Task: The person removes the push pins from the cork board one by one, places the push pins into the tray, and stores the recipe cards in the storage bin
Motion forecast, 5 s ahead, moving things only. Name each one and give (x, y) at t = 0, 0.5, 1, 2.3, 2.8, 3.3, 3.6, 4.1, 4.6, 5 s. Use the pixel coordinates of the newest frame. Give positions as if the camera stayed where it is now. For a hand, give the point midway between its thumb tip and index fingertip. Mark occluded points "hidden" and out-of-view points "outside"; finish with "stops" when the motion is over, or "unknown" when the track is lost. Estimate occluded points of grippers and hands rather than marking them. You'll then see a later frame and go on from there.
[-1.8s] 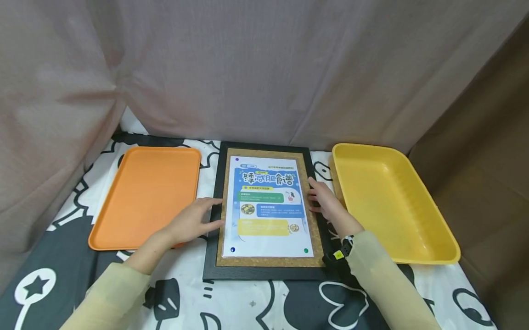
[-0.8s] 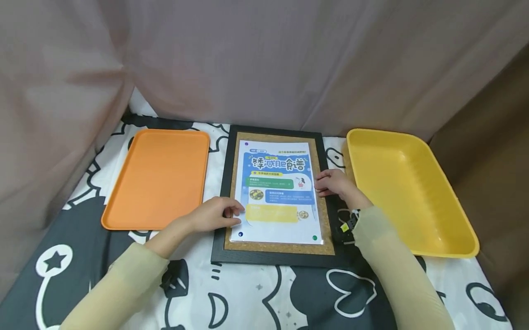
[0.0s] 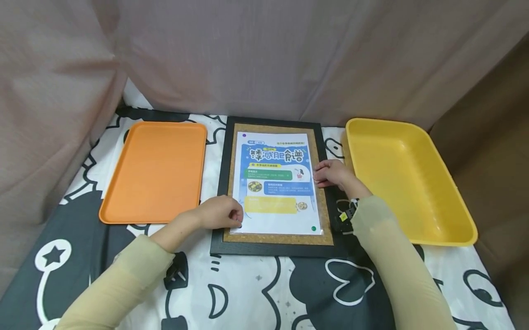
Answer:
blue push pin: hidden hidden hidden hidden (230, 191) (210, 169) (202, 164) (195, 154) (190, 150) (188, 150)
left hand: (250, 224) (249, 226) (249, 226) (248, 216) (238, 190) (219, 170) (210, 165) (203, 156) (198, 151) (196, 152)

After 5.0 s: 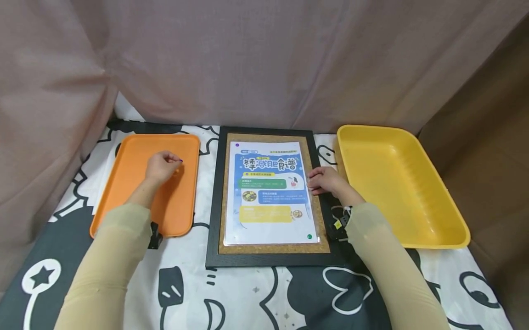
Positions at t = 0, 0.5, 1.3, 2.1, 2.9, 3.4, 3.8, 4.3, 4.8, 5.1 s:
left hand: (189, 162) (186, 161) (186, 164) (221, 163) (292, 203) (314, 224) (319, 234) stops

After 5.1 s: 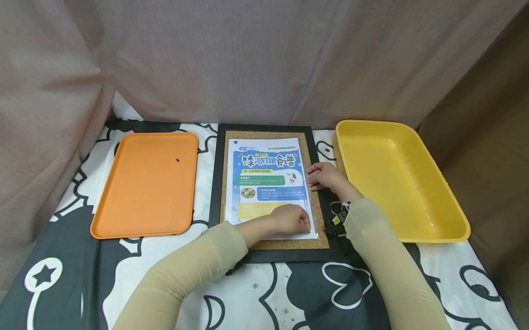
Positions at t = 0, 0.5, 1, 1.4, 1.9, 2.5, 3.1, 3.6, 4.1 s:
green push pin: hidden (307, 224) (290, 203) (266, 186) (245, 177) (221, 173) (199, 170) (187, 171) hidden
left hand: (316, 230) (315, 223) (297, 203) (275, 185) (253, 176) (228, 171) (206, 169) (194, 170) (187, 169)

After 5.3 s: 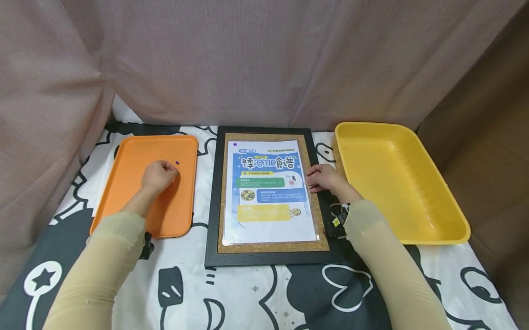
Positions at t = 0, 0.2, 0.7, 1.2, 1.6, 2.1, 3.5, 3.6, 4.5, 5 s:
left hand: (184, 172) (184, 168) (200, 154) (224, 144) (234, 144) (239, 145) stops

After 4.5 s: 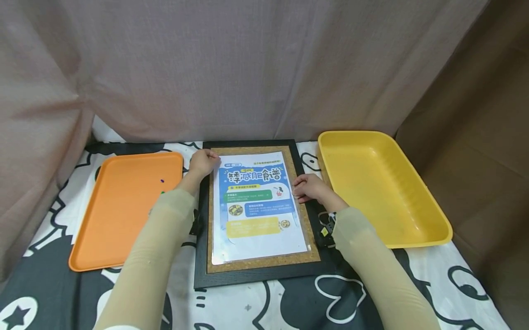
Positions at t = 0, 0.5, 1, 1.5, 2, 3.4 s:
purple push pin: (219, 159) (219, 161) (207, 164) (191, 165) (185, 172) (181, 183)
left hand: (227, 159) (227, 160) (215, 162) (200, 164) (194, 172) (190, 183)

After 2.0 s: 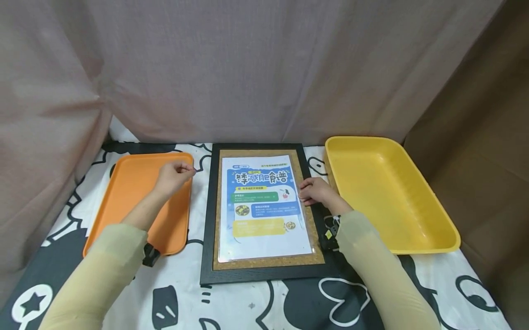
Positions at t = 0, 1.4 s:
purple push pin: (195, 171) (191, 182)
left hand: (203, 172) (199, 182)

